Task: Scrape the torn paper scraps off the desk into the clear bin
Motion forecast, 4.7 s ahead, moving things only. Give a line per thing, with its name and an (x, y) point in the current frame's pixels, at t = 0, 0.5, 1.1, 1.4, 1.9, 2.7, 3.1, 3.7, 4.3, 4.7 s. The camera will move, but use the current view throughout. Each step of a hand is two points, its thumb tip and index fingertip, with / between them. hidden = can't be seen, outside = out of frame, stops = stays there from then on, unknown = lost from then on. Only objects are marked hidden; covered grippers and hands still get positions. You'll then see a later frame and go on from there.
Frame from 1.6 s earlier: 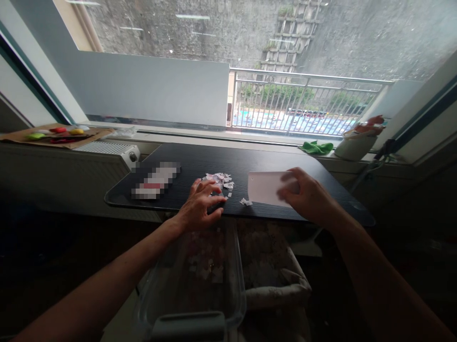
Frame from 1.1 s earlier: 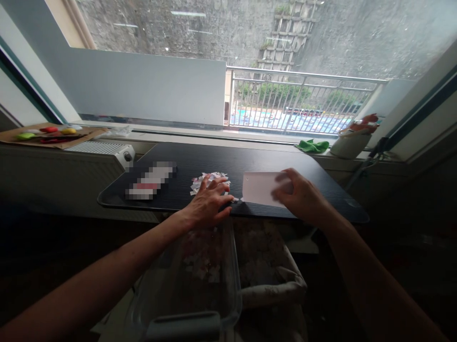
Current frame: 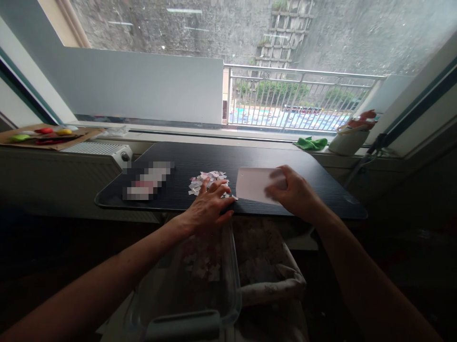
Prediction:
pale pink flat scraper: (258, 184) (262, 184) (266, 184) (255, 184) (250, 182) (242, 184) (250, 183) (264, 186) (266, 197) (272, 191)
left hand: (231, 212)/(236, 203) (232, 213)/(237, 202) (226, 217)/(234, 205) (216, 216)/(223, 203) (217, 215)/(224, 204) (215, 216)/(219, 205) (212, 212)/(214, 202) (217, 197)/(222, 195) stops
right hand: (270, 190)/(271, 179) (273, 189)/(274, 179) (274, 189)/(276, 179) (263, 190)/(265, 181) (260, 186)/(262, 177) (252, 188)/(253, 178) (261, 189)/(261, 179) (272, 191)/(273, 183) (274, 201)/(273, 192) (280, 198)/(283, 188)

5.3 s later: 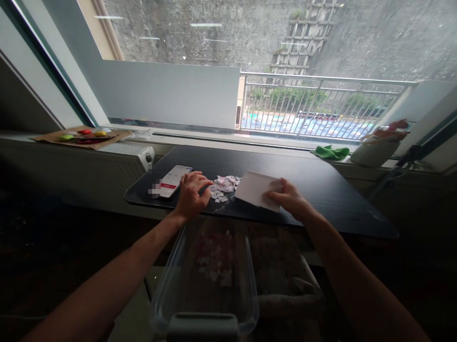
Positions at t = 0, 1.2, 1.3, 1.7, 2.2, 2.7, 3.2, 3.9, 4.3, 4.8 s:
pale pink flat scraper: (259, 191) (252, 197) (252, 199) (253, 200) (253, 190) (256, 191) (259, 195) (270, 193) (254, 185) (242, 189)
pile of torn paper scraps: (225, 186) (223, 188) (223, 188) (224, 187) (222, 186) (224, 186) (227, 186) (232, 186) (222, 189) (215, 189)
left hand: (208, 188)/(213, 187) (209, 189)/(214, 189) (210, 189)/(214, 189) (210, 189)/(214, 189) (210, 189)/(214, 189) (217, 209)/(220, 207) (224, 207)/(220, 210) (227, 195)/(228, 199) (212, 190)/(219, 191) (204, 193)/(209, 191)
right hand: (265, 196)/(269, 187) (259, 201)/(260, 191) (258, 202)/(259, 192) (259, 205)/(260, 195) (260, 194)/(265, 186) (264, 197)/(268, 188) (266, 199)/(271, 192) (276, 198)/(282, 191) (259, 192)/(264, 183) (253, 195)/(254, 184)

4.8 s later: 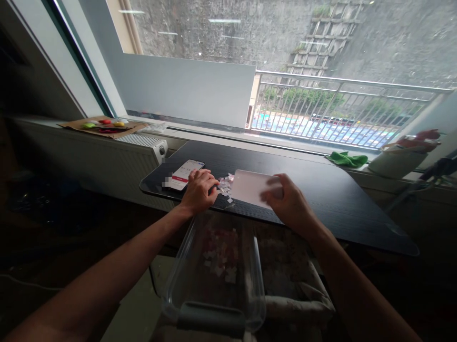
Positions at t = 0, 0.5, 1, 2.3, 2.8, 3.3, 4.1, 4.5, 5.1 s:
pale pink flat scraper: (254, 188) (269, 190) (283, 190) (280, 191) (277, 205) (261, 190) (254, 185) (271, 188) (277, 183)
pile of torn paper scraps: (226, 186) (232, 185) (235, 184) (236, 183) (236, 183) (230, 185) (227, 185) (232, 184) (236, 183)
right hand: (265, 195)/(267, 184) (278, 195)/(282, 186) (291, 195)/(294, 186) (286, 198)/(289, 189) (285, 210)/(289, 202) (269, 196)/(274, 187) (263, 191)/(264, 182) (280, 194)/(280, 184) (286, 189)/(291, 180)

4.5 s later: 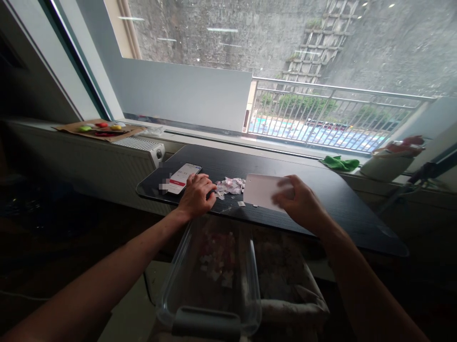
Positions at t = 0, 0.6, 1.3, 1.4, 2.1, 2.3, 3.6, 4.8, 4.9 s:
pale pink flat scraper: (267, 191) (273, 187) (280, 194) (282, 197) (288, 201) (269, 193) (269, 182) (246, 188) (247, 188)
pile of torn paper scraps: (229, 187) (232, 187) (235, 186) (235, 186) (235, 186) (235, 186) (233, 186) (220, 188) (221, 187)
right hand: (275, 197)/(276, 188) (281, 192)/(287, 183) (287, 199)/(289, 191) (289, 202)/(290, 193) (296, 206)/(297, 196) (276, 197)/(279, 188) (276, 187)/(280, 183) (254, 192)/(256, 187) (253, 192)/(256, 187)

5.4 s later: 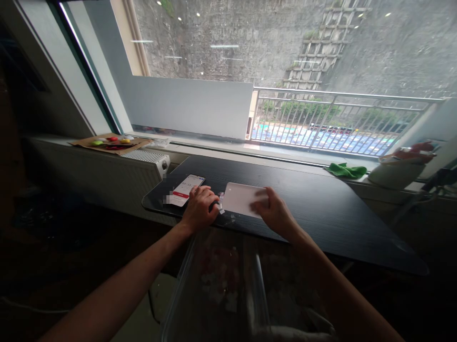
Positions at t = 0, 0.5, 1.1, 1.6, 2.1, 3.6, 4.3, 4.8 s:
pale pink flat scraper: (245, 199) (250, 200) (276, 208) (279, 197) (273, 201) (275, 202) (283, 208) (281, 205)
pile of torn paper scraps: (221, 201) (225, 200) (235, 197) stops
right hand: (254, 205)/(256, 197) (261, 204)/(260, 197) (290, 213)/(289, 206) (291, 203)/(291, 196) (285, 206)/(284, 198) (284, 209)/(284, 201) (292, 212)/(291, 204) (291, 209)/(291, 201)

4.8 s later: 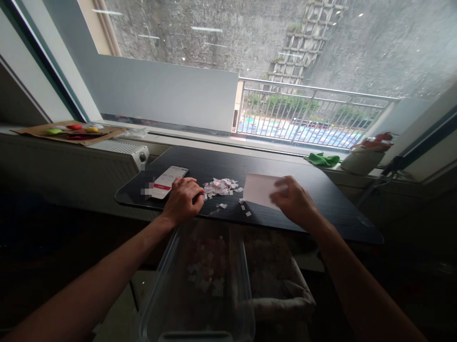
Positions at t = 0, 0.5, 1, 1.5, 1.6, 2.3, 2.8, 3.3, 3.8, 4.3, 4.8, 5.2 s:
pale pink flat scraper: (265, 191) (273, 194) (282, 197) (284, 198) (284, 197) (259, 194) (261, 193) (265, 201) (272, 205) (271, 203) (255, 202) (249, 205)
left hand: (201, 195)/(205, 195) (219, 199)/(226, 197) (239, 208)/(248, 209) (239, 203)/(246, 205) (240, 204)/(248, 206) (210, 196)/(221, 195) stops
right hand: (274, 194)/(274, 187) (283, 200)/(284, 193) (293, 201)/(297, 196) (295, 202)/(298, 196) (295, 201)/(298, 196) (272, 198)/(275, 191) (268, 197)/(270, 191) (271, 206)/(270, 199) (280, 209)/(279, 202) (278, 206)/(279, 198) (263, 205)/(268, 201) (258, 207)/(259, 200)

